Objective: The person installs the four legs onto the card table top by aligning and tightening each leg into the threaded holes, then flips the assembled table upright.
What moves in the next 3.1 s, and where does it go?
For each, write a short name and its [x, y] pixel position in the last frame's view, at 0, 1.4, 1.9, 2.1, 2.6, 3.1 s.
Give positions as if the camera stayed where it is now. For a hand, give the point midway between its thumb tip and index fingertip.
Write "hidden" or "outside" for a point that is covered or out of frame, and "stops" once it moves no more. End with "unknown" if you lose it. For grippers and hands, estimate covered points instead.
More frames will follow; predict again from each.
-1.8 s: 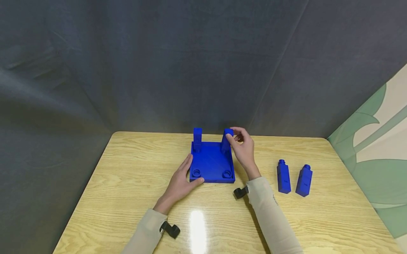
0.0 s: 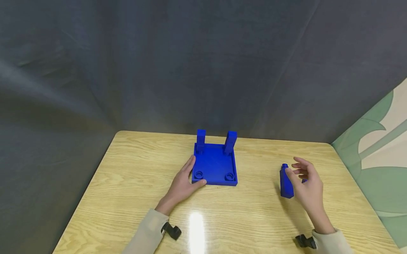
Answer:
blue table leg: [286, 182] [286, 180] [284, 180] [285, 183] [289, 179] [274, 169]
right hand: [295, 164] [288, 187] [292, 186] [293, 186] [295, 179] [288, 168]

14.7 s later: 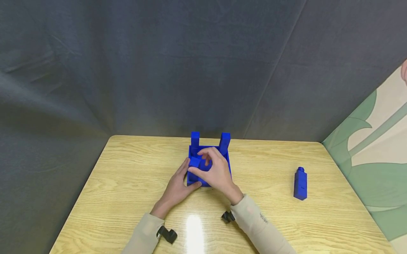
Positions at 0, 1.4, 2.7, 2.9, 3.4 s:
right hand: [198, 161] [197, 159] [198, 165] [198, 163] [235, 153]

